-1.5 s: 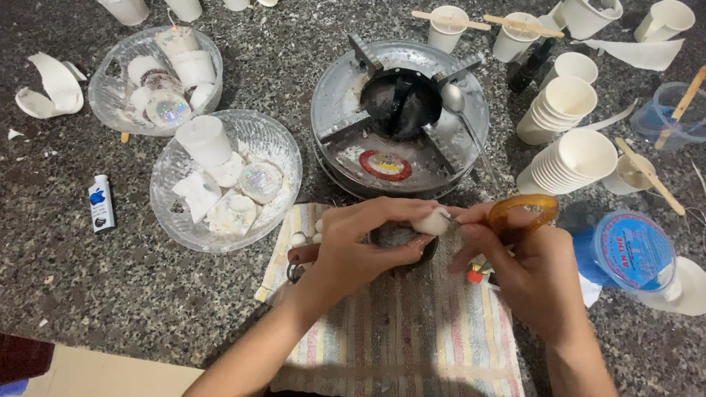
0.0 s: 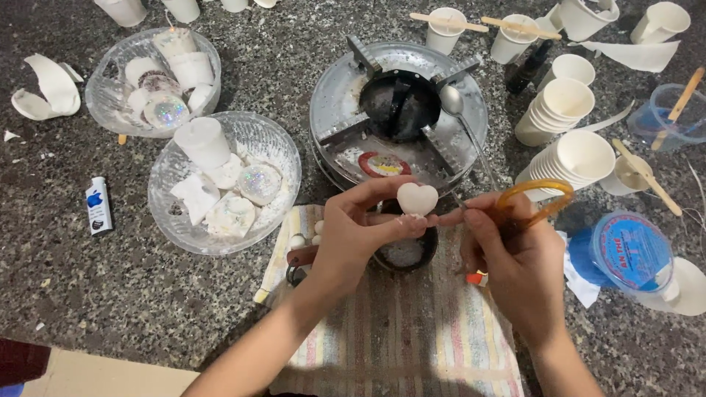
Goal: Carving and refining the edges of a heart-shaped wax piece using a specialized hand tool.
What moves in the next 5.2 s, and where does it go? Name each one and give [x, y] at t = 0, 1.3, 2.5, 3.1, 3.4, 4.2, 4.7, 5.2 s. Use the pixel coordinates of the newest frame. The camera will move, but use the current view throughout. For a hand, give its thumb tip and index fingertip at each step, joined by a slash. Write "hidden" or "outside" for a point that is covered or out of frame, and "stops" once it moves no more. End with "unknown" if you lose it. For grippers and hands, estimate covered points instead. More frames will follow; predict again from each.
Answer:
white heart-shaped wax piece: [417, 200] [416, 214] [420, 212] [422, 215] [424, 216] [420, 207] [406, 198] [412, 205]
orange-handled scissors: [513, 210] [468, 258] [474, 247] [472, 253] [488, 242] [500, 241] [466, 252] [473, 260]
left hand: [424, 224]/[416, 184] [424, 237]/[408, 200] [424, 236]/[416, 199] [423, 236]/[416, 204] [423, 241]/[418, 206] [417, 227]/[411, 199] [407, 213]/[402, 185] [416, 219]/[416, 193]
right hand: [475, 210]/[472, 208] [443, 245]/[441, 230] [467, 243]/[448, 242] [459, 248]/[444, 233] [462, 234]/[456, 227] [466, 228]/[462, 227] [452, 239]/[437, 239] [448, 243]/[441, 241]

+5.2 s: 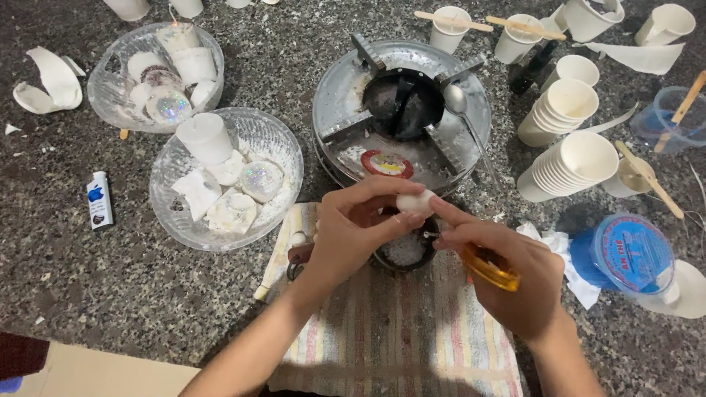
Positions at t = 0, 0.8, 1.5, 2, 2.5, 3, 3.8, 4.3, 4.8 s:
white heart-shaped wax piece: [416, 204] [427, 216] [420, 215] [420, 219] [419, 221] [419, 222] [422, 230] stops
orange-handled scissors: [477, 260] [505, 219] [480, 224] [477, 224] [469, 231] [468, 232] [480, 232] [478, 235] [472, 242]
left hand: [419, 218]/[420, 192] [423, 229]/[424, 201] [421, 226]/[431, 198] [419, 229]/[431, 200] [420, 229]/[432, 202] [420, 230]/[432, 204] [420, 239]/[435, 208] [419, 244]/[429, 212] [419, 237]/[433, 215]
right hand: [451, 243]/[444, 241] [474, 220]/[468, 218] [452, 235]/[451, 227] [455, 235]/[452, 228] [449, 244]/[454, 244] [452, 242]/[461, 246] [454, 244]/[459, 240] [452, 249]/[460, 256] [453, 249]/[452, 247]

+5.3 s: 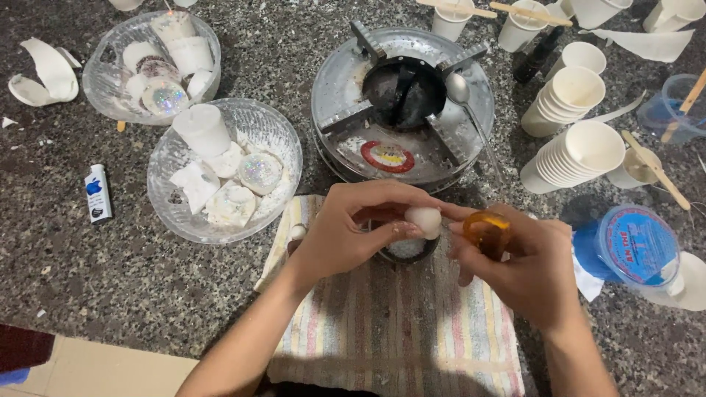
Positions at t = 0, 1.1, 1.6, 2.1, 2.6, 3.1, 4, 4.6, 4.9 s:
white heart-shaped wax piece: [424, 222] [423, 215] [423, 194] [425, 195] [437, 210] [432, 210] stops
orange-handled scissors: [479, 232] [470, 241] [498, 223] [504, 217] [500, 213] [499, 220] stops
left hand: [423, 230]/[436, 208] [429, 230]/[431, 200] [416, 206]/[423, 176] [421, 215]/[433, 172] [431, 229]/[443, 187] [435, 236]/[431, 191] stops
right hand: [456, 234]/[461, 239] [462, 252]/[441, 206] [464, 232]/[464, 229] [470, 224]/[469, 225] [462, 223]/[468, 216] [461, 225]/[455, 223] [463, 225]/[452, 227] stops

